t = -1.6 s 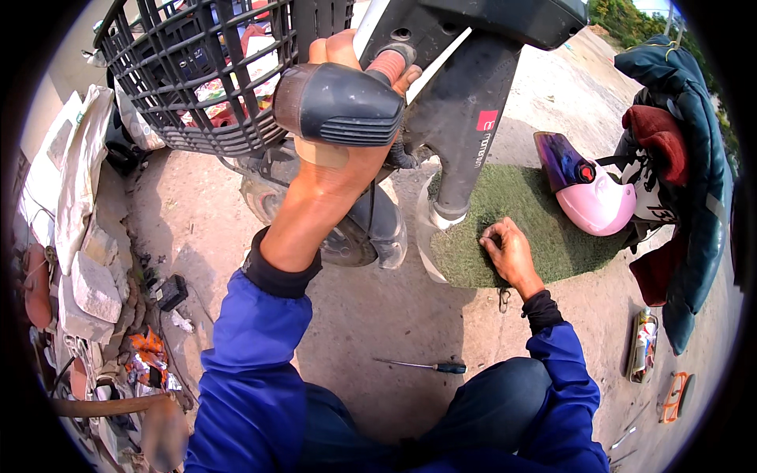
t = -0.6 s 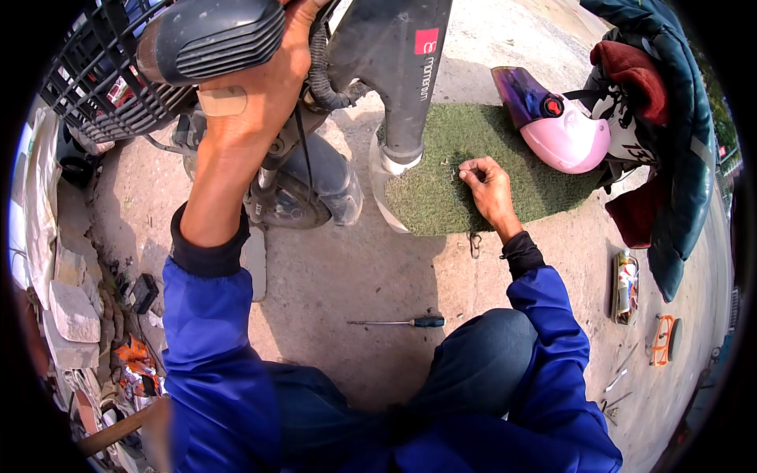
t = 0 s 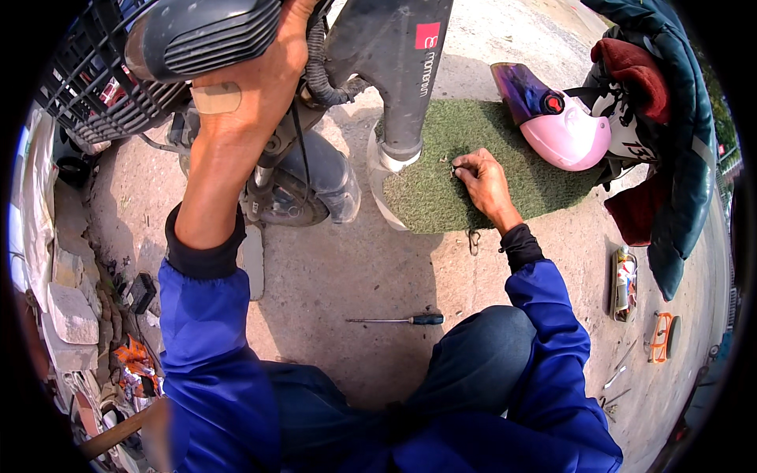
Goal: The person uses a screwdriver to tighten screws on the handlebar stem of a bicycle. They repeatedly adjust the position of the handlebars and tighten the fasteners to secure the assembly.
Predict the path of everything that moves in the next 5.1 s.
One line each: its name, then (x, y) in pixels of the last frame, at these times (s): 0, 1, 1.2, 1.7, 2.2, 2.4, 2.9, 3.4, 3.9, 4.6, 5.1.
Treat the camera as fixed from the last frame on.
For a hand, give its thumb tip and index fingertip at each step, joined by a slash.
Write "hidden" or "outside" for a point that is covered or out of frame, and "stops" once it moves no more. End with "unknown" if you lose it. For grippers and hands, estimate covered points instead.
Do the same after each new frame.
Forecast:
small metal screw: (453, 170) hidden hidden outside outside outside outside outside outside outside outside
left hand: outside outside (328, 0)/outside (321, 3)/outside (312, 6)/outside (318, 1)/outside outside outside outside outside (301, 11)/(263, 6)
right hand: (458, 172)/(456, 165) (462, 142)/(460, 137) (462, 115)/(460, 105) outside outside outside outside outside outside (454, 281)/(450, 270) (436, 328)/(431, 313)

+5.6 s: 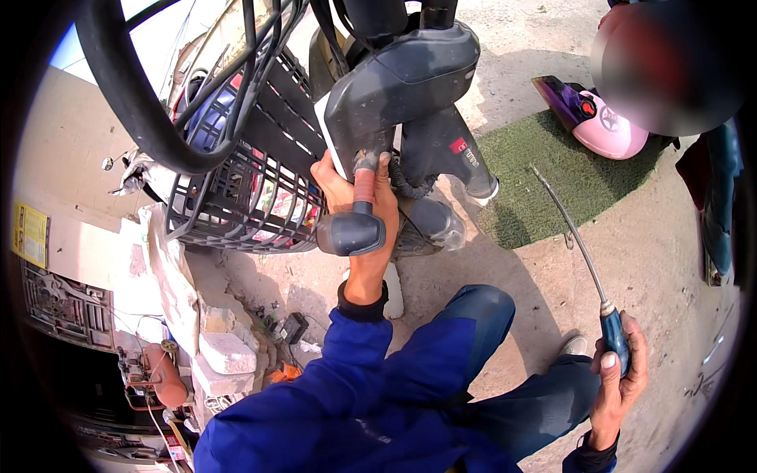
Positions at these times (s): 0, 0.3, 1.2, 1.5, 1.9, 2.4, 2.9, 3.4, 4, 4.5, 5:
long screwdriver with dark teal handle: (591, 274) (507, 281) (378, 86) (362, 82) (526, 177) (529, 165) (523, 162) (506, 172) (414, 159) (404, 147) (411, 116)
small metal screw: hidden hidden hidden hidden hidden hidden hidden (464, 160) (363, 148) (366, 146) (377, 144)
left hand: (383, 158)/(351, 152) (383, 155)/(362, 153) (387, 150)/(349, 142) (412, 164)/(350, 140) (385, 150)/(342, 142) (375, 146)/(330, 153) (378, 150)/(359, 161) (385, 144)/(362, 151) (394, 151)/(367, 135) (384, 151)/(350, 139) (381, 151)/(349, 141)
right hand: (605, 350)/(615, 320) (499, 367)/(521, 334) (379, 156)/(394, 163) (382, 148)/(389, 158) (510, 205)/(516, 208) (526, 195)/(530, 190) (529, 190)/(534, 186) (471, 173)/(472, 175) (384, 155)/(384, 174) (387, 154)/(385, 170) (383, 146)/(390, 149)

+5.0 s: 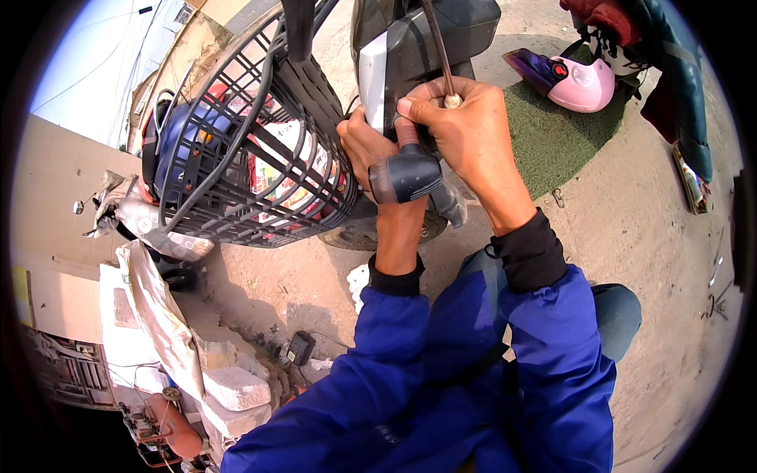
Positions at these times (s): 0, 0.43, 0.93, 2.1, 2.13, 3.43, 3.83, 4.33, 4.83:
long screwdriver with dark teal handle: (445, 65) (480, 70) (503, 116) (488, 230) (488, 230) (475, 221) stops
right hand: (411, 101)/(416, 105) (412, 104)/(415, 105) (447, 103)/(447, 111) (508, 308)/(524, 263) (507, 307)/(521, 261) (494, 300)/(504, 256) (492, 293)/(504, 248) (501, 310)/(500, 265) (481, 310)/(523, 268)

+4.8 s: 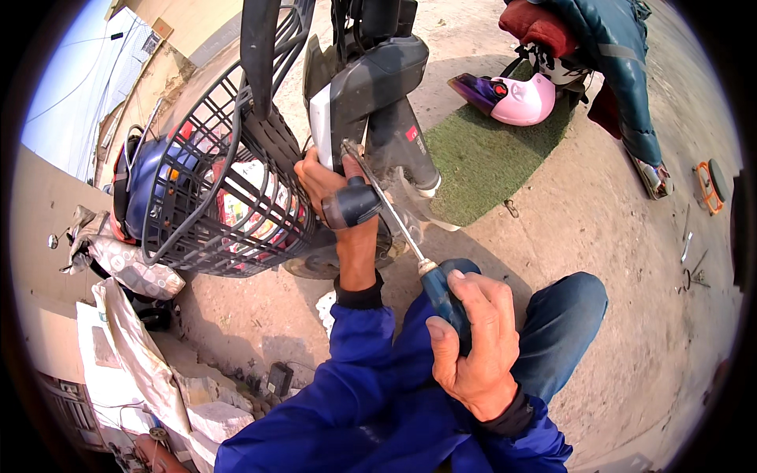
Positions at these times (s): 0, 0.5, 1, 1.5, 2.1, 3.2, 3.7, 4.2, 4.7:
long screwdriver with dark teal handle: (409, 240) (403, 246) (394, 251) (389, 261) (394, 256) (396, 252) (393, 252) (391, 249) (393, 245)
right hand: (429, 315)/(456, 274) (411, 327)/(454, 290) (395, 337)/(425, 304) (400, 340)/(425, 301) (413, 334)/(426, 302) (424, 322)/(422, 281) (410, 317)/(408, 272) (426, 312)/(407, 266) (422, 302)/(414, 261)

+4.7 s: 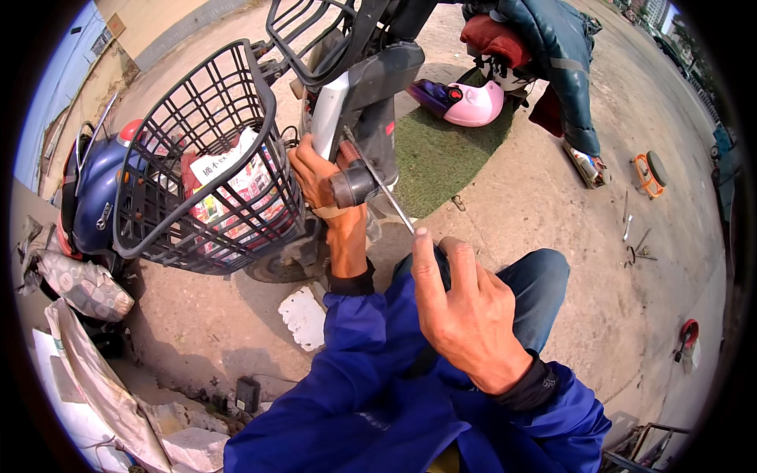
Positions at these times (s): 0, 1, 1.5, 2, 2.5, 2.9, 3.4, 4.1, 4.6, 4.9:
long screwdriver with dark teal handle: (403, 218) (408, 217) (395, 211) (393, 234) (389, 226) (387, 227) (380, 239) (354, 233) (343, 226) (328, 230)
left hand: (339, 143)/(308, 138) (342, 143)/(310, 138) (343, 146)/(306, 137) (344, 149)/(307, 142) (350, 162)/(309, 159) (371, 320)/(384, 284) (379, 270)/(387, 265) (373, 256)/(345, 245) (356, 267)/(327, 244) (335, 258)/(320, 252)
right hand: (429, 269)/(428, 227) (431, 267)/(430, 231) (412, 266)/(416, 224) (405, 246)/(387, 218) (389, 233)/(372, 199) (383, 232)/(363, 189) (400, 95)/(418, 54) (366, 80)/(361, 43) stops

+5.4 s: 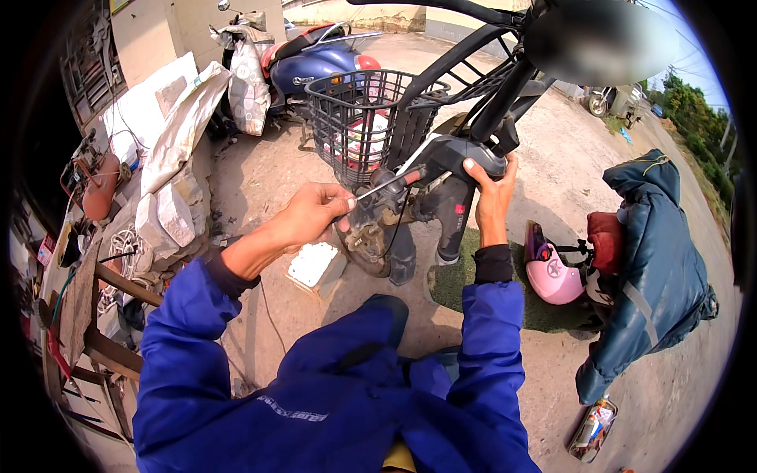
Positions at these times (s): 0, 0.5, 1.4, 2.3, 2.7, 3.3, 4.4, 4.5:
long screwdriver with dark teal handle: (362, 196) (361, 196) (362, 191) (371, 191) (369, 186) (373, 184) (378, 185) (365, 188)
left hand: (349, 209)/(347, 199) (345, 209)/(346, 200) (345, 202)/(349, 193) (337, 218)/(355, 188) (344, 207)/(354, 184) (348, 212)/(356, 188) (350, 211)/(360, 183) (354, 204)/(363, 189)

